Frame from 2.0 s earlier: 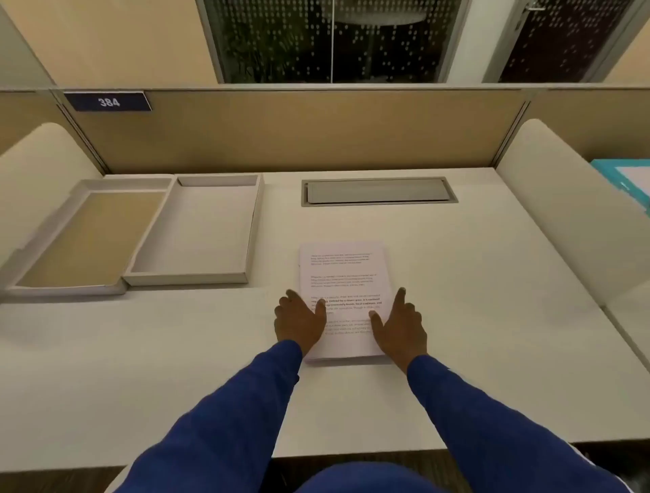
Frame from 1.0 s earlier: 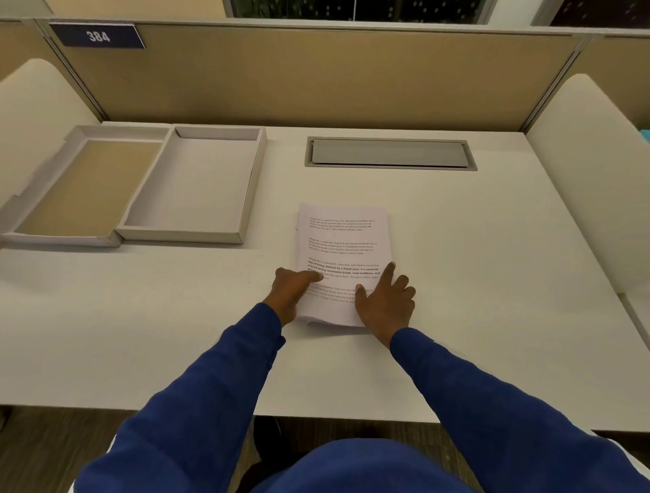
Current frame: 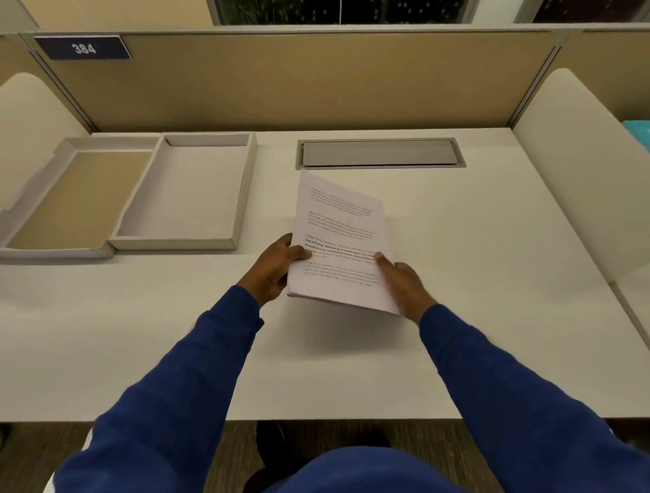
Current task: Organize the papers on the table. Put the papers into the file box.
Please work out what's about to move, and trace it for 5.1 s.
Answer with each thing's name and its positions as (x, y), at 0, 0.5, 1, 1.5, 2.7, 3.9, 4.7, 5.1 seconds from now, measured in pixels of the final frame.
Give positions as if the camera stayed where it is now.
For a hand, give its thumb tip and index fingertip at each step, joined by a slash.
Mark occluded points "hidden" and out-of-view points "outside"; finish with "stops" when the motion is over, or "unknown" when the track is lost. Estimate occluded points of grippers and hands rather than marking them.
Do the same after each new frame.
stack of printed white papers: (341, 244) (335, 206) (329, 224) (328, 220) (328, 222) (330, 223) (333, 225) (333, 229)
left hand: (310, 256)/(311, 241) (294, 245)/(292, 217) (294, 219)/(286, 199) (263, 149)/(283, 169) (291, 204)/(285, 188) (284, 201)/(281, 183) (289, 224)/(287, 201) (293, 249)/(292, 231)
right hand: (376, 254)/(377, 269) (373, 222)/(373, 207) (364, 212)/(373, 193) (390, 150)/(372, 153) (361, 197)/(372, 181) (391, 193)/(403, 171) (369, 230)/(373, 211) (367, 249)/(368, 229)

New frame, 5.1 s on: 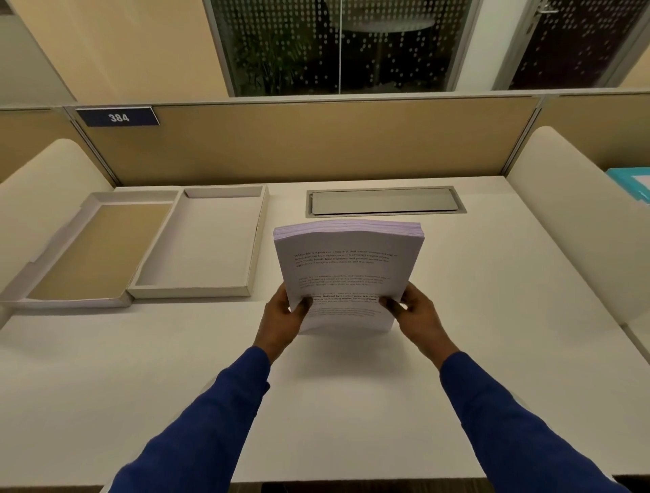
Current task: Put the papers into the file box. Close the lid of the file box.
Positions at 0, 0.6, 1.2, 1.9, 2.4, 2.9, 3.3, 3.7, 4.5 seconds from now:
stack of printed white papers: (347, 278) (328, 284) (225, 236) (206, 235) stops
green and white file box with hinged lid: (156, 244) (156, 244) (156, 244) (156, 244) (156, 244) (156, 244) (157, 245) (158, 243) (201, 222)
left hand: (309, 298)/(308, 279) (291, 292)/(281, 287) (187, 262)/(189, 250) (176, 256)/(175, 249) (177, 252)/(175, 246) (157, 252)/(142, 244) (85, 287)/(60, 307) (92, 288)/(72, 289) (144, 262)/(159, 241)
right hand: (381, 297)/(382, 278) (367, 283)/(366, 275) (254, 240)/(258, 232) (225, 246)/(228, 238) (229, 242)/(235, 236) (220, 238)/(239, 226) (245, 267)/(261, 253) (248, 269)/(260, 254) (261, 233)/(251, 242)

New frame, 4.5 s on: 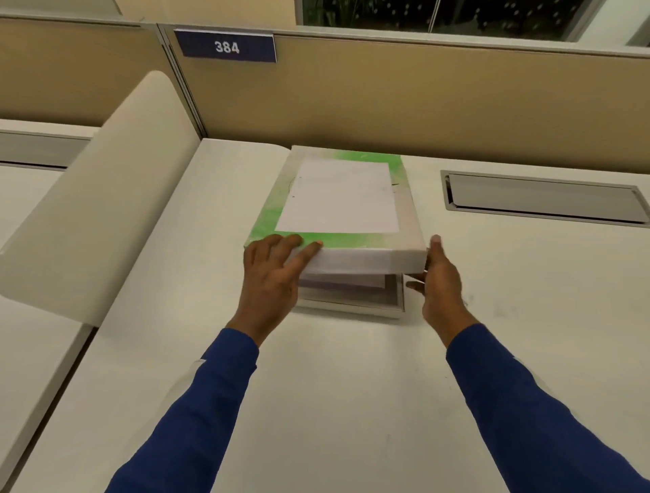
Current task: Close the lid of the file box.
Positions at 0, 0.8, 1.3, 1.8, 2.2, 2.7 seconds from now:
green and white file box with hinged lid: (338, 208) (337, 222) (336, 226) (339, 228) (335, 218) (334, 209)
left hand: (286, 263)/(309, 240) (261, 262)/(265, 275) (261, 275)/(265, 282) (301, 266)/(279, 242) (301, 255)/(277, 232) (299, 248)/(274, 225)
right hand: (434, 241)/(415, 248) (404, 274)/(411, 268) (397, 295)/(404, 282) (368, 282)/(398, 255) (362, 269)/(392, 244) (365, 263)/(394, 235)

